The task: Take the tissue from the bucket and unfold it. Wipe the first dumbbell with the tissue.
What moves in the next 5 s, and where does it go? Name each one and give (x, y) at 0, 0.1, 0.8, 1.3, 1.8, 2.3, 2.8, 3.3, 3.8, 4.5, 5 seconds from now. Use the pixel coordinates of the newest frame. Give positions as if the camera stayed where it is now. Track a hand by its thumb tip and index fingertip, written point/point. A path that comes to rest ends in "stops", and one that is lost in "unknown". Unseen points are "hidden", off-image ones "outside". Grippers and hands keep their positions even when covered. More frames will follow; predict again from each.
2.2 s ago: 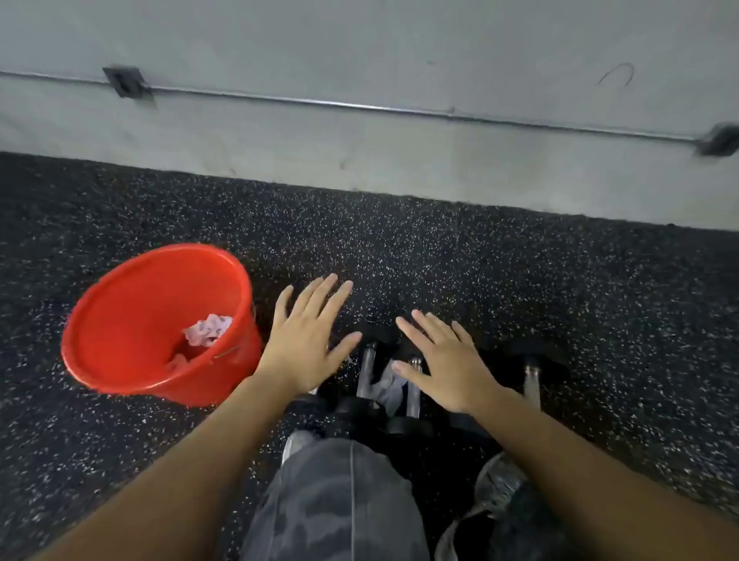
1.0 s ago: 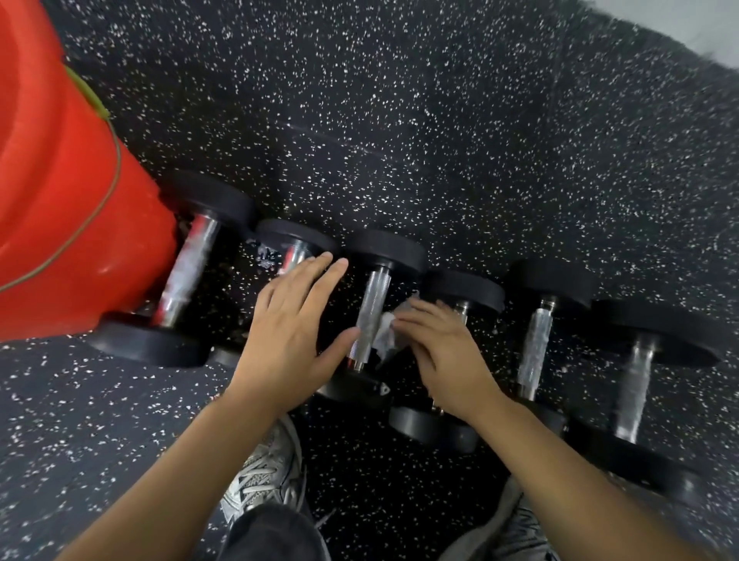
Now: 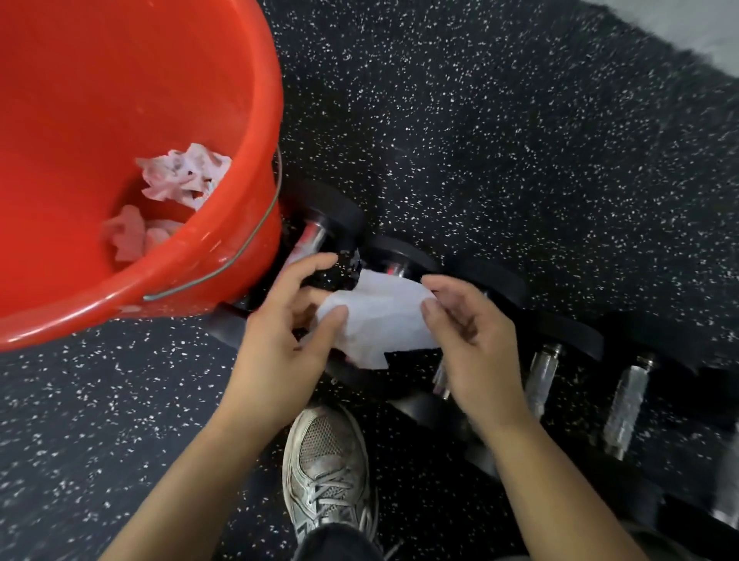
white tissue: (379, 317) (366, 312) (363, 309) (362, 319) (370, 317) (344, 329) (343, 310) (295, 279) (304, 247) (295, 268) (298, 260)
left hand: (341, 311)/(337, 260) (330, 303)/(328, 259) (320, 294)/(327, 286) (326, 323)/(333, 298) (365, 315)/(361, 314) (333, 313)/(332, 310) (311, 332)/(306, 308) (269, 331)/(252, 297) (268, 331)/(252, 297) (267, 332)/(237, 282) (267, 333)/(237, 286)
right hand: (426, 304)/(419, 281) (423, 298)/(423, 268) (384, 330)/(385, 272) (385, 328)/(382, 284) (387, 299)/(383, 298) (356, 325)/(337, 302) (346, 308)/(339, 280) (302, 289)/(282, 261) (294, 251)/(286, 236) (292, 285)/(278, 264) (289, 268)/(275, 245)

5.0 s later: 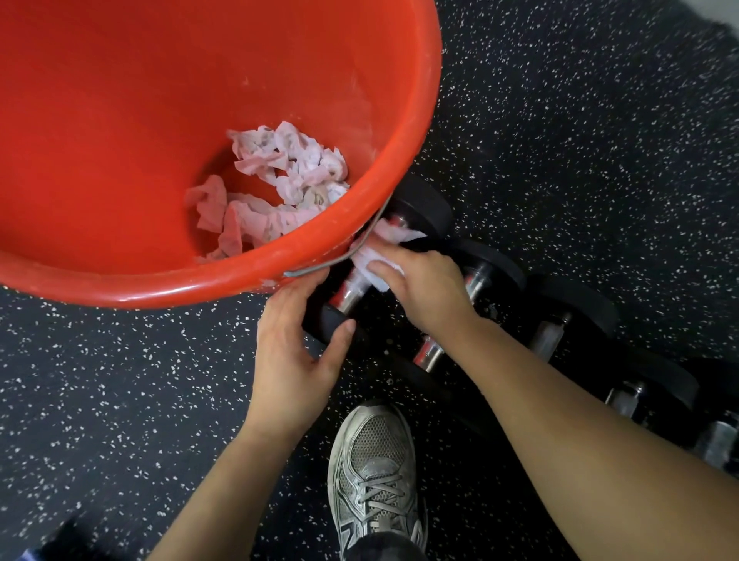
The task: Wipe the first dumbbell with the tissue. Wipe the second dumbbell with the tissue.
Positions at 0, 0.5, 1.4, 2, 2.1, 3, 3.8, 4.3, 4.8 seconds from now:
white tissue: (378, 253) (373, 264) (389, 243) (483, 298) (484, 295) (467, 301) (438, 347) (440, 340) (444, 332)
left hand: (349, 324)/(326, 271) (349, 325)/(328, 270) (348, 324)/(332, 281) (448, 383)/(407, 317) (443, 380)/(406, 316) (446, 380)/(396, 311) stops
right hand: (371, 260)/(359, 235) (365, 272)/(352, 246) (379, 258)/(372, 217) (481, 311)/(474, 275) (484, 304)/(478, 273) (465, 309)/(460, 269) (441, 371)/(416, 330) (439, 356)/(422, 316) (438, 348)/(421, 313)

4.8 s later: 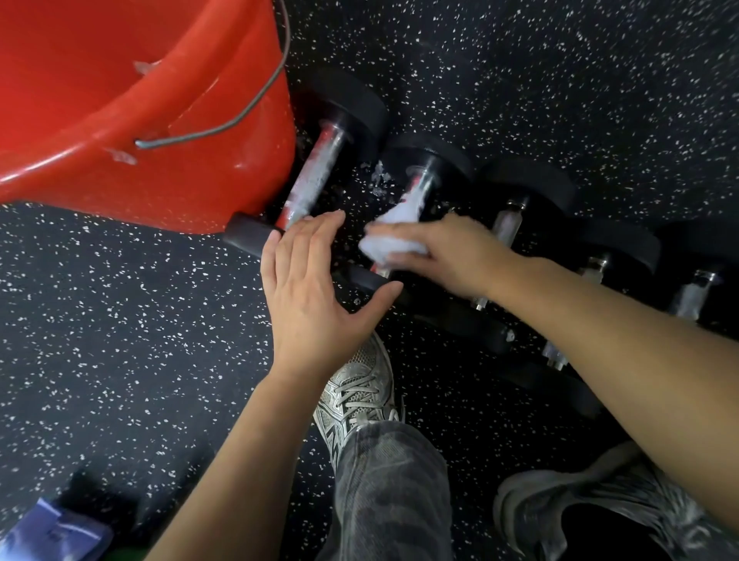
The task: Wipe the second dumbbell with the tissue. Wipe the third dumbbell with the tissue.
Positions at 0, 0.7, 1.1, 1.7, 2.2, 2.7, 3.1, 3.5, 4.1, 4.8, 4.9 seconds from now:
white tissue: (393, 236) (389, 253) (419, 191) (505, 229) (498, 231) (479, 264) (504, 250) (514, 259) (505, 275) (511, 261) (516, 258)
left hand: (393, 278)/(335, 218) (395, 278)/(338, 218) (397, 276)/(342, 216) (475, 303)/(436, 237) (482, 304)/(441, 239) (485, 303)/(439, 239) (485, 302)/(438, 238) (483, 302)/(438, 240) (479, 301)/(437, 241) (485, 302)/(440, 240) (485, 303)/(440, 239)
right hand: (388, 252)/(368, 221) (394, 271)/(361, 246) (427, 198)/(407, 165) (522, 246)/(512, 222) (506, 243)/(495, 216) (482, 287)/(466, 268) (514, 250)/(507, 255) (515, 260)/(514, 243) (496, 284)/(487, 265) (496, 264)/(490, 234) (503, 255)/(494, 232)

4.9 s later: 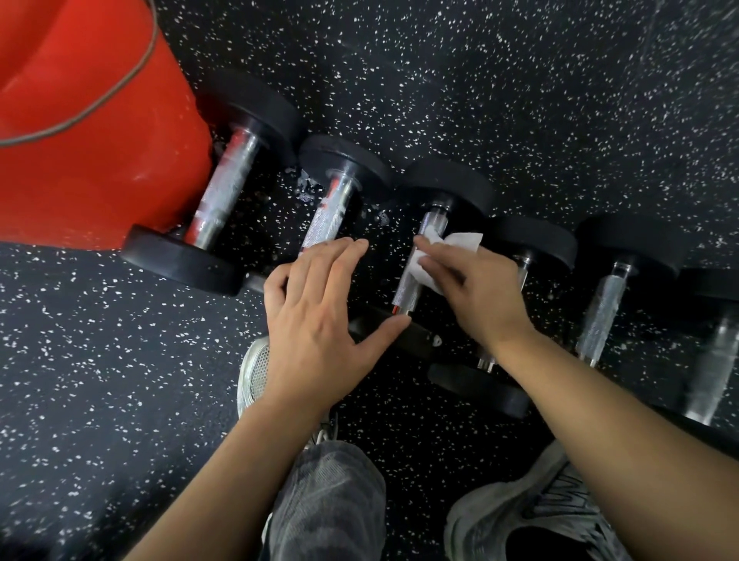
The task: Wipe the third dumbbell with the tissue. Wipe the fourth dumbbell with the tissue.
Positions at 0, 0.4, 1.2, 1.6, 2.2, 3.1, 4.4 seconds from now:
white tissue: (439, 259) (436, 242) (425, 265) (442, 237) (414, 275) (567, 287) (538, 285)
left hand: (403, 308)/(356, 244) (402, 308)/(356, 246) (403, 308)/(356, 246) (401, 308)/(356, 246) (400, 308)/(357, 246) (532, 367)/(508, 264) (522, 393)/(478, 263)
right hand: (425, 257)/(418, 234) (426, 237)/(422, 218) (409, 270)/(405, 244) (423, 237)/(423, 215) (407, 287)/(398, 270) (555, 289)/(544, 271) (529, 303)/(513, 281)

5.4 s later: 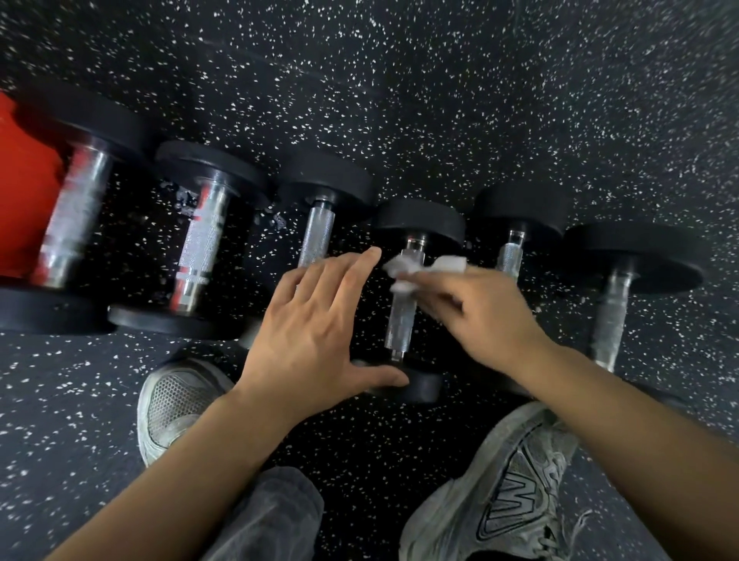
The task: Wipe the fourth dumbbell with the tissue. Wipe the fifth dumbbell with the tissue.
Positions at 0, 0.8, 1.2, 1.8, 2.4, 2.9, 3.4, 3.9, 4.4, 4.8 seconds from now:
white tissue: (419, 272) (404, 328) (408, 288) (557, 271) (537, 255) (530, 270) (507, 294) (499, 304) (500, 313) (502, 299)
left hand: (411, 377)/(365, 251) (412, 376)/(367, 251) (412, 375)/(366, 251) (473, 363)/(427, 244) (520, 363)/(472, 255) (518, 367)/(470, 256) (525, 367)/(471, 257) (516, 365)/(459, 257) (507, 364)/(449, 257) (509, 362)/(445, 261)
right hand: (415, 293)/(401, 276) (399, 350)/(385, 338) (398, 308)/(389, 298) (548, 279)/(543, 255) (535, 256)/(521, 234) (524, 280)/(505, 264) (504, 294)/(485, 289) (500, 317)/(479, 304) (508, 326)/(485, 317) (506, 320)/(484, 307)

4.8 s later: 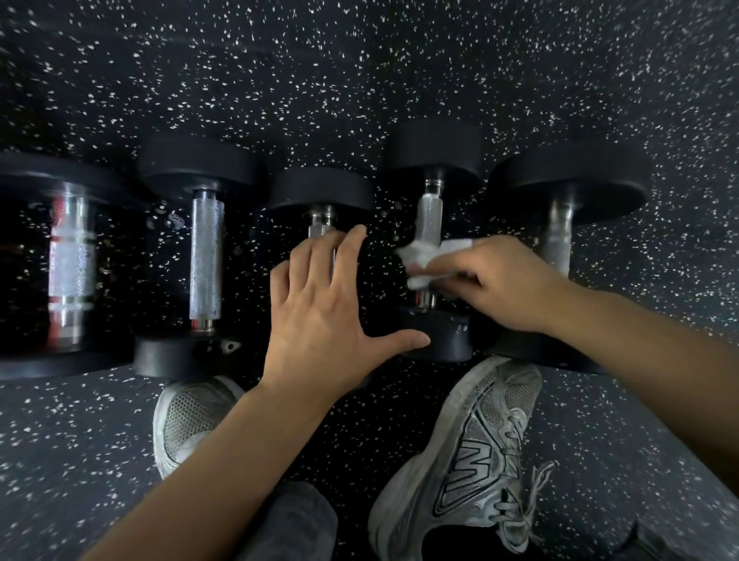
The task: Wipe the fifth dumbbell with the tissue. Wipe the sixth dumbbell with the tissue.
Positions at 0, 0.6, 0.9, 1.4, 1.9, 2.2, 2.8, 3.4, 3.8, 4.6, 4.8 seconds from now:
white tissue: (430, 260) (431, 272) (436, 239) (537, 215) (579, 230) (597, 281) (632, 233) (662, 241) (669, 240) (589, 264) (577, 232)
left hand: (431, 331)/(353, 231) (436, 332)/(360, 233) (443, 333)/(368, 231) (488, 330)/(417, 221) (581, 356)/(511, 230) (647, 371)/(576, 243) (643, 346)/(585, 243) (697, 349)/(610, 233) (684, 349)/(620, 225) (671, 356)/(584, 234) (648, 351)/(555, 214)
right hand: (436, 283)/(414, 272) (436, 287)/(413, 277) (435, 261)/(414, 246) (537, 230)/(514, 204) (579, 244)/(557, 231) (590, 298)/(561, 286) (625, 244)/(603, 232) (659, 253)/(641, 249) (668, 254)/(641, 248) (588, 279)/(564, 264) (576, 250)/(559, 233)

